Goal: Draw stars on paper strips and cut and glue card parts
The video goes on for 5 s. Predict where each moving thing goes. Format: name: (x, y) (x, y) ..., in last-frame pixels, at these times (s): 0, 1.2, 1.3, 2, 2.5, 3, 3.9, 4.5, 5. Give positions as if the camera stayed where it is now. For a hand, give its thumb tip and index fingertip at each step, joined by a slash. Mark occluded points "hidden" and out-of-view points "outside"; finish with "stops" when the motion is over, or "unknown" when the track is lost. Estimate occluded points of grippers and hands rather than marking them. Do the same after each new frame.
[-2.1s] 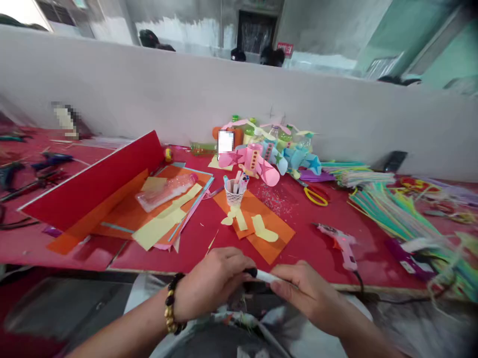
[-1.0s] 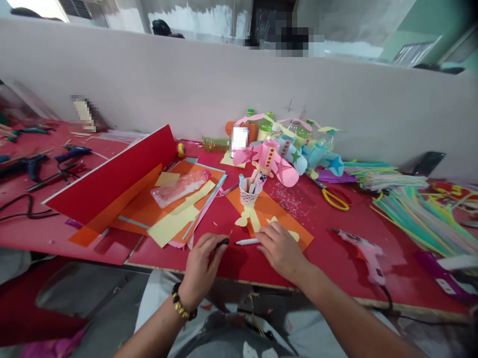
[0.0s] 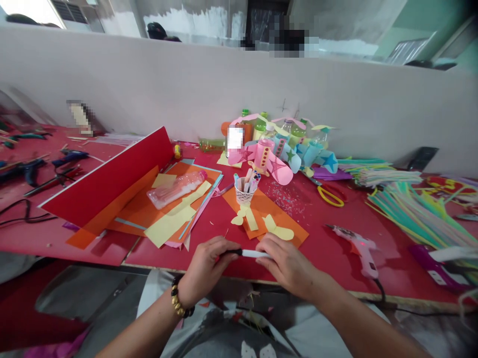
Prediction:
white marker with black tip: (256, 255) (232, 169) (240, 173) (245, 181) (247, 185) stops
black marker cap: (235, 253) (214, 164) (228, 162) (239, 172) (244, 177) stops
gray marker pen: hidden (261, 177) (277, 180) (292, 216) (304, 278) (329, 271) (334, 239) (315, 243) (310, 246)
rounded yellow paper strip: (282, 234) (282, 234) (282, 234) (282, 234) (282, 234) (282, 234) (287, 233) (287, 244) (284, 243)
left hand: (237, 252)/(242, 250) (218, 164)/(221, 161) (231, 163)/(233, 164) (247, 173)/(247, 171) (286, 255)/(283, 250) (240, 237)/(236, 240) (277, 241)/(282, 236) (259, 246)/(283, 251) (259, 249)/(282, 252)
right hand: (260, 258)/(257, 258) (275, 165)/(272, 167) (299, 166)/(295, 169) (301, 208)/(304, 200) (290, 257)/(278, 223) (326, 273)/(310, 274) (343, 236)/(324, 233) (300, 240)/(300, 241) (296, 242)/(296, 243)

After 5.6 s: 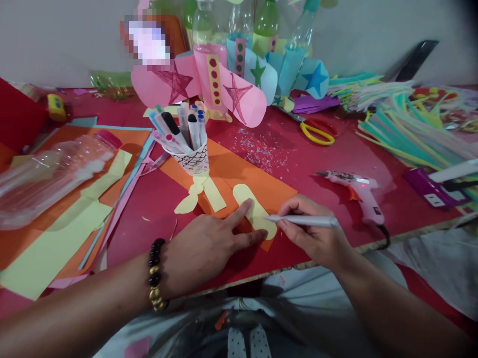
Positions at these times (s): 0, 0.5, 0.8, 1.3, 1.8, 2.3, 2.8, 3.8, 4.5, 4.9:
gray marker pen: (302, 220) (300, 210) (298, 219) (310, 218) (296, 223) (292, 220) (294, 227) (300, 224) (291, 222) (292, 225)
rounded yellow paper strip: (264, 222) (268, 234) (271, 246) (261, 224) stops
left hand: (231, 239)/(265, 232) (246, 257)/(273, 246) (256, 271)/(278, 257) (235, 242)/(266, 233) (234, 244)/(264, 237) stops
right hand: (280, 219)/(281, 220) (284, 209)/(275, 197) (276, 223)/(271, 209) (289, 218)/(277, 209) (277, 225)/(272, 221) (273, 223)/(272, 219) (276, 228)/(275, 229) (281, 225)/(283, 230) (273, 223)/(272, 220) (274, 226)/(273, 227)

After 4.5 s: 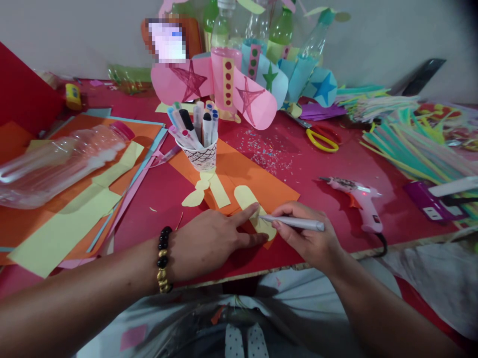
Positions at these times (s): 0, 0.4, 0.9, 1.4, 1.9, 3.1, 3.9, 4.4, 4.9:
gray marker pen: (294, 222) (294, 225) (299, 229) (291, 228) (302, 217) (299, 232) (298, 231) (305, 227) (293, 230)
right hand: (276, 222)/(275, 219) (277, 225)/(275, 225) (279, 230)/(277, 229) (274, 228)/(272, 228) (283, 216)/(284, 219) (281, 233)/(282, 237) (278, 232)/(279, 235) (285, 228)/(285, 230) (275, 232)/(272, 230)

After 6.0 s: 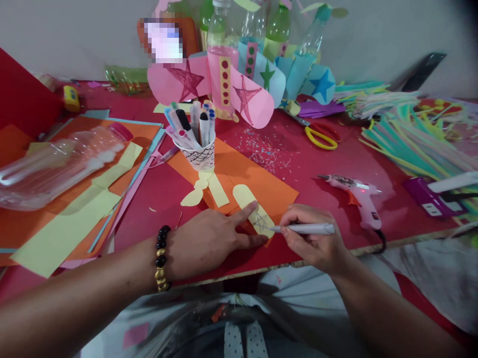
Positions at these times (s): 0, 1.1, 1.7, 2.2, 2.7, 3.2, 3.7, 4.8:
gray marker pen: (303, 229) (305, 229) (306, 231) (297, 232) (299, 232) (300, 223) (305, 225) (294, 223)
right hand: (285, 230)/(286, 234) (286, 229)/(287, 235) (285, 231)/(286, 236) (279, 232)/(278, 235) (281, 233)/(280, 236) (282, 223)/(281, 225) (286, 226)/(285, 230) (278, 223)/(273, 222)

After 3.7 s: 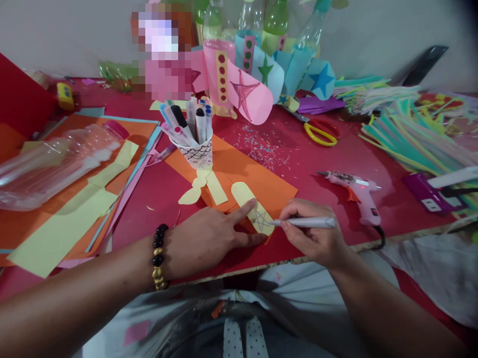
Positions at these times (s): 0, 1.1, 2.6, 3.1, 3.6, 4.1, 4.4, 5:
gray marker pen: (303, 222) (293, 220) (294, 223) (288, 227) (292, 227) (294, 221) (299, 217) (298, 218)
right hand: (284, 223)/(284, 228) (277, 220)/(272, 219) (277, 224)/(273, 222) (275, 230)/(268, 226) (277, 228)/(271, 226) (277, 222)/(273, 221) (282, 216)/(280, 217) (281, 219)/(280, 218)

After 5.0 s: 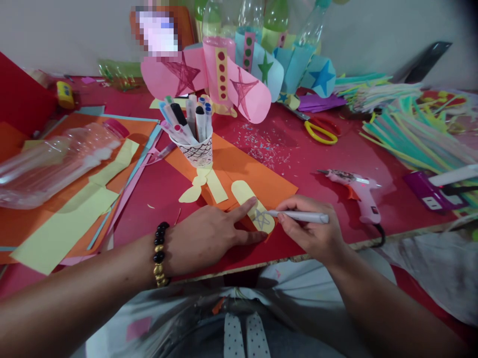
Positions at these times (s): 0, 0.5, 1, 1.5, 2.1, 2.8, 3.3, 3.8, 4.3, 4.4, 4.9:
gray marker pen: (298, 216) (299, 219) (297, 222) (297, 219) (297, 222) (296, 225) (296, 221) (292, 222) (288, 224) stops
right hand: (281, 217)/(280, 216) (281, 220)/(277, 220) (280, 222)/(277, 223) (281, 220)/(278, 219) (281, 224)/(277, 225) (279, 225)/(276, 226) (278, 221)/(275, 222) (277, 223)/(273, 224) (275, 226)/(269, 224) stops

